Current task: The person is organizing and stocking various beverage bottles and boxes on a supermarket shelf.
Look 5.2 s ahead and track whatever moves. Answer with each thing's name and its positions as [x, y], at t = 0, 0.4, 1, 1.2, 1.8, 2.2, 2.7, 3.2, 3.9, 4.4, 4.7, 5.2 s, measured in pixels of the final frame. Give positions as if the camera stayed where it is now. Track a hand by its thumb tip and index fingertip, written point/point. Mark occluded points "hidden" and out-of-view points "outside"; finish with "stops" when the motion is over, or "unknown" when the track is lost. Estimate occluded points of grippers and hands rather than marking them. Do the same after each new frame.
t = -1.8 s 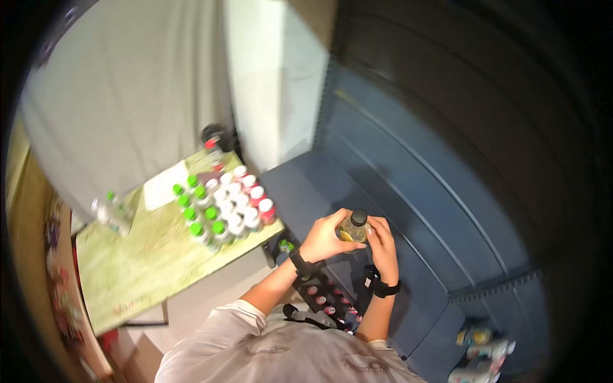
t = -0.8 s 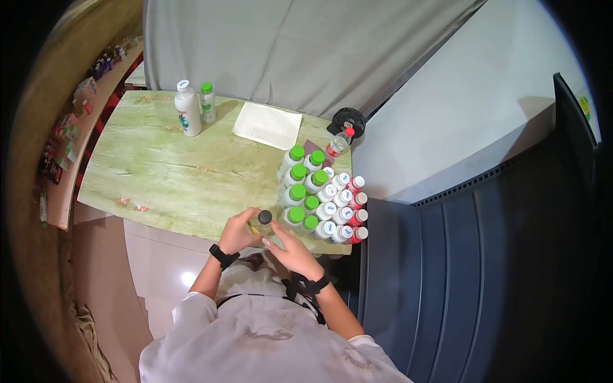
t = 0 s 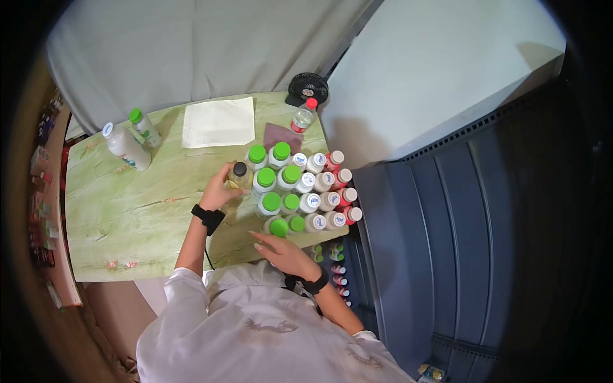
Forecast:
yellow drink bottle with black cap: [432, 373] [432, 373] [432, 373] [432, 373] [432, 373] [432, 373] [432, 373] [433, 373] [425, 375] [440, 333] [423, 305] [393, 286]
left hand: [245, 193]/[240, 168] [244, 193]/[238, 161] [393, 257]/[408, 242] [422, 296]/[432, 289] [443, 357]/[447, 355] [438, 378]/[439, 376] [433, 378]/[443, 373] [431, 379]/[441, 371] [419, 377]/[431, 372] [433, 342]/[448, 327] [417, 315]/[430, 296] [389, 298]/[398, 276]
right hand: [259, 248]/[254, 234] [274, 251]/[269, 237] [383, 276]/[381, 262] [423, 301]/[423, 289] [444, 369]/[446, 364] outside outside outside [428, 379]/[431, 376] [442, 340]/[449, 331] [427, 317]/[436, 301] [399, 299]/[409, 279]

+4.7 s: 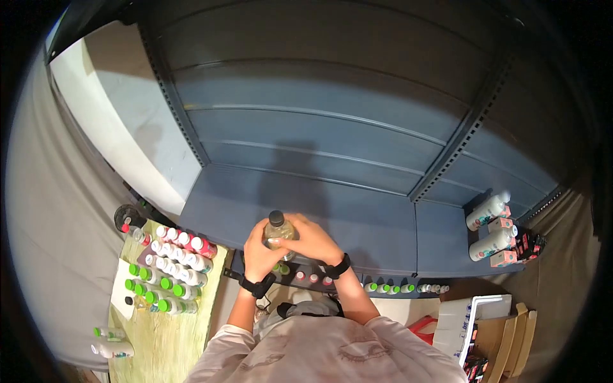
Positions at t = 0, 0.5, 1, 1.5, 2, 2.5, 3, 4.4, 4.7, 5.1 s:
yellow drink bottle with black cap: [280, 233] [228, 259] [168, 279] [152, 327] [161, 323] [166, 317] [165, 317] hidden hidden hidden
left hand: [286, 245]/[271, 221] [233, 270]/[220, 249] [177, 292]/[158, 272] [159, 329]/[138, 322] [167, 322]/[152, 318] [172, 320]/[155, 313] [172, 320]/[149, 309] [355, 285]/[363, 276] [395, 276]/[401, 268] [407, 275]/[411, 267]
right hand: [276, 241]/[282, 216] [220, 267]/[224, 243] [159, 291]/[155, 264] [149, 332]/[137, 314] [173, 337]/[158, 317] [175, 332]/[167, 322] [177, 323]/[174, 318] [402, 286]/[403, 275] [433, 281]/[432, 272] [444, 262]/[441, 254]

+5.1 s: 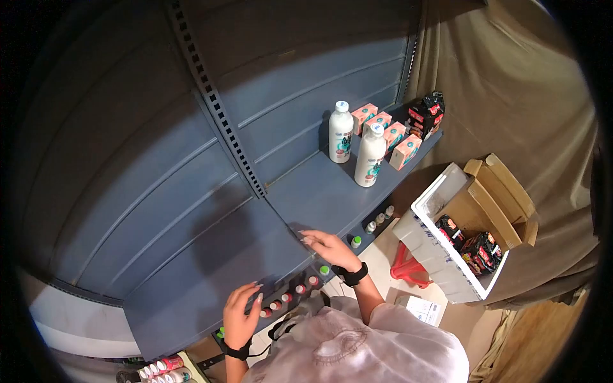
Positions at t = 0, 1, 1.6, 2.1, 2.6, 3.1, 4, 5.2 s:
large white bottle with teal label: [371, 155] [371, 155] [371, 155] [371, 155] [370, 154] [363, 156] [299, 204] [232, 265]
left hand: [259, 299]/[257, 289] [287, 348]/[283, 338] [290, 335]/[285, 326] [355, 226]/[350, 215] [374, 173]/[359, 152] [381, 165]/[362, 150] [320, 213]/[288, 207] [250, 282]/[219, 273]
right hand: [308, 242]/[302, 234] [347, 288]/[340, 277] [346, 255]/[339, 238] [385, 175]/[390, 154] [371, 146]/[375, 129] [365, 148]/[367, 138] [293, 207]/[291, 194] [220, 279]/[214, 264]

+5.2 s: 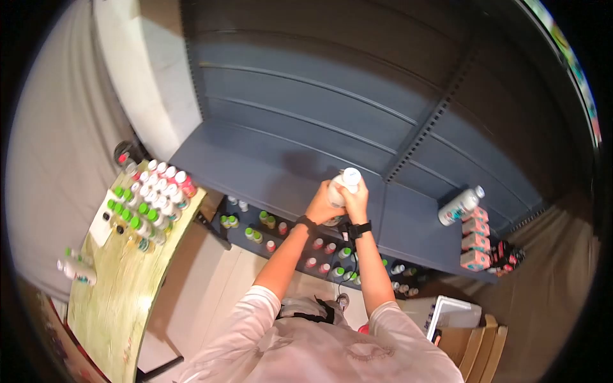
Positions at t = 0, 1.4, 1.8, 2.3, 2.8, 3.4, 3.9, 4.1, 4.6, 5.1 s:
large white bottle with teal label: [342, 190] [164, 227] [121, 264] [103, 256] [106, 241] [107, 234] [111, 237] stops
left hand: [348, 209]/[335, 182] [182, 243]/[165, 229] [143, 270]/[127, 257] [129, 265]/[114, 257] [125, 251]/[111, 240] [127, 248]/[115, 235] [134, 258]/[120, 252] [141, 265]/[134, 261] [179, 293]/[176, 290] [221, 285]/[218, 279]
right hand: [338, 185]/[345, 175] [166, 230]/[165, 217] [126, 268]/[120, 253] [112, 263]/[105, 246] [118, 214]/[114, 204] [130, 215]/[129, 205] [165, 200]/[165, 190] [198, 205]/[199, 195] [235, 227]/[231, 217] [314, 249]/[312, 237]

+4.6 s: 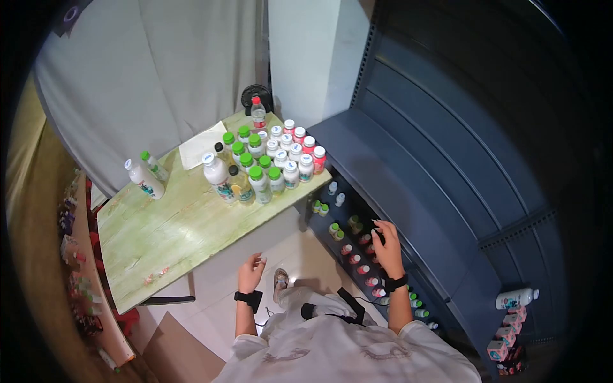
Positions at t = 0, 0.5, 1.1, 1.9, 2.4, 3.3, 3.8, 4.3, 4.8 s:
left hand: [264, 260]/[260, 254] [314, 272]/[312, 266] [394, 279]/[396, 273] [477, 296]/[478, 289] [522, 313]/[527, 304] [499, 348]/[497, 344] [505, 338]/[516, 326] [506, 338]/[512, 326] [501, 338]/[507, 324]
right hand: [375, 234]/[376, 222] [423, 283]/[428, 273] [470, 320]/[475, 313] [518, 311]/[526, 309] [529, 302]/[533, 301] [507, 353]/[507, 355] stops

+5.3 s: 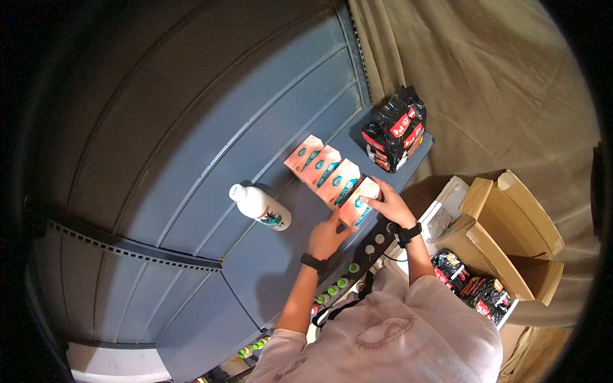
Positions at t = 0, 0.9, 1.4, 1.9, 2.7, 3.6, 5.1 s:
large white bottle with teal label: [261, 208] [261, 208] [261, 208] [261, 208] [271, 224] [258, 279] [213, 332]
left hand: [356, 231]/[337, 205] [344, 231]/[336, 203] [347, 232]/[335, 205] [284, 213]/[275, 199] [260, 222]/[246, 221] [273, 298]/[262, 290] [199, 352]/[191, 352]
right hand: [365, 201]/[373, 177] [366, 199]/[375, 176] [366, 198]/[374, 175] [366, 196]/[374, 169] [281, 251]/[276, 215] [273, 304]/[272, 284] [219, 347]/[209, 333]

